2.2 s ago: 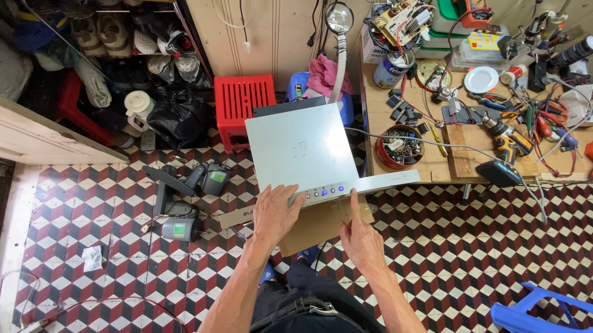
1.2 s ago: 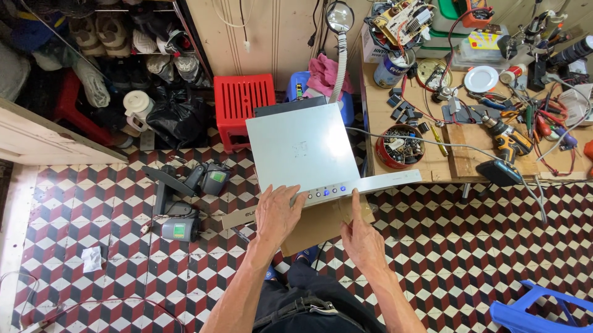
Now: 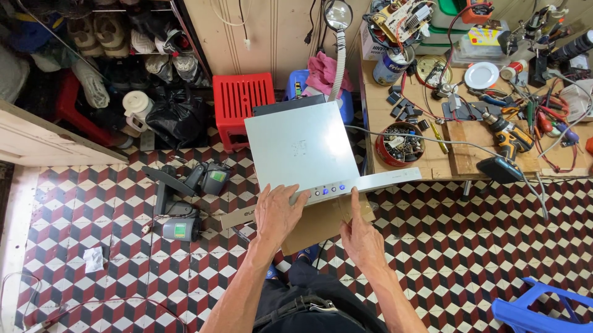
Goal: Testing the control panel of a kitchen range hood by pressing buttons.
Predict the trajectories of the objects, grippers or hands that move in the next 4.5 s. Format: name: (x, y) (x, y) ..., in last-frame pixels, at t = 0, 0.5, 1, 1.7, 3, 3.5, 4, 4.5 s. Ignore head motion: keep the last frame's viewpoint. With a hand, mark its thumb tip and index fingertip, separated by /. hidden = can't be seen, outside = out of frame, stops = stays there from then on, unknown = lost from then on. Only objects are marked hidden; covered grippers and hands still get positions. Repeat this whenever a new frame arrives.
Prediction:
silver range hood: (304, 158) (304, 158) (304, 158) (304, 158) (314, 156) (318, 157) (310, 158) (307, 158)
left hand: (306, 193)/(296, 187) (308, 204)/(294, 186) (307, 204)/(295, 186) (308, 205)/(295, 187) (315, 206)/(297, 186) (315, 204)/(298, 189) (300, 197)/(292, 190) (303, 196)/(291, 189)
right hand: (344, 224)/(364, 189) (347, 219)/(358, 189) (342, 216)/(354, 187) (342, 216)/(354, 189) (429, 161)/(416, 154) (413, 169)/(415, 157) (418, 170)/(404, 163) (420, 170)/(406, 162)

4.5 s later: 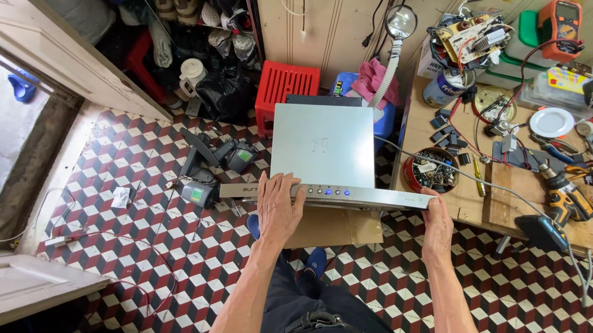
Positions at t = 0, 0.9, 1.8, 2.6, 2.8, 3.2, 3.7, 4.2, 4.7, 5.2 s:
left hand: (303, 190)/(295, 180) (300, 188)/(295, 182) (301, 188)/(295, 182) (301, 190)/(296, 182) (302, 189)/(298, 182) (301, 189)/(297, 179) (294, 189)/(289, 179) (287, 183)/(283, 174) stops
right hand: (436, 200)/(424, 189) (353, 210)/(349, 194) (350, 213)/(347, 196) (349, 215)/(352, 190) (349, 215)/(353, 191) (349, 216)/(353, 189) (348, 218)/(358, 191) stops

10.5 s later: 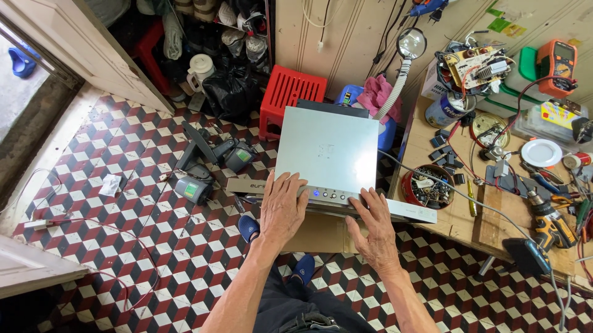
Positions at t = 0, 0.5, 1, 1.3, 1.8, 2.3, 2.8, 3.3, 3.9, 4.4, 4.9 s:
left hand: (307, 192)/(303, 183) (324, 196)/(305, 186) (324, 196)/(305, 186) (325, 196)/(305, 187) (325, 196)/(305, 186) (303, 189)/(301, 182) (325, 195)/(305, 185) (327, 196)/(306, 185) (307, 191)/(303, 179) stops
right hand: (348, 220)/(352, 198) (348, 221)/(352, 198) (351, 220)/(361, 194) (351, 219)/(361, 193) stops

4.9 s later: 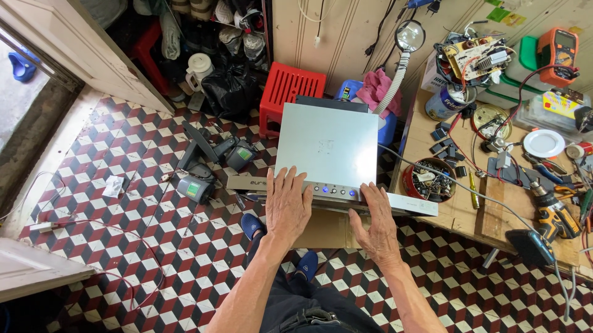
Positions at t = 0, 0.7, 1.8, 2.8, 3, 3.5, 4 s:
right hand: (352, 213)/(365, 186) (349, 212)/(362, 184) (327, 219)/(333, 191) (373, 213)/(386, 190) (372, 214)/(385, 190) (371, 214)/(384, 190) (346, 218)/(355, 190)

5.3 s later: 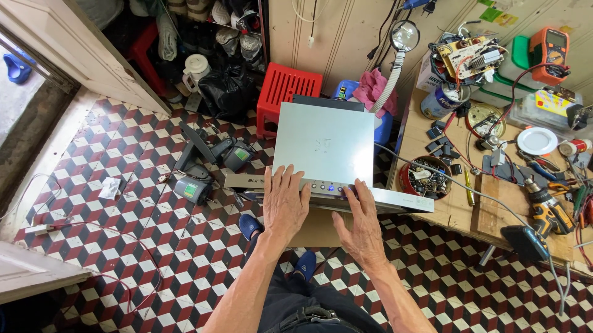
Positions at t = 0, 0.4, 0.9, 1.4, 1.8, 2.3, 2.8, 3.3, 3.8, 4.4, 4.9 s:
right hand: (335, 216)/(347, 188) (335, 216)/(347, 188) (333, 217)/(342, 189) (334, 216)/(340, 190) (336, 216)/(348, 186) (374, 205)/(383, 182) (382, 213)/(398, 192) (344, 211)/(353, 188) stops

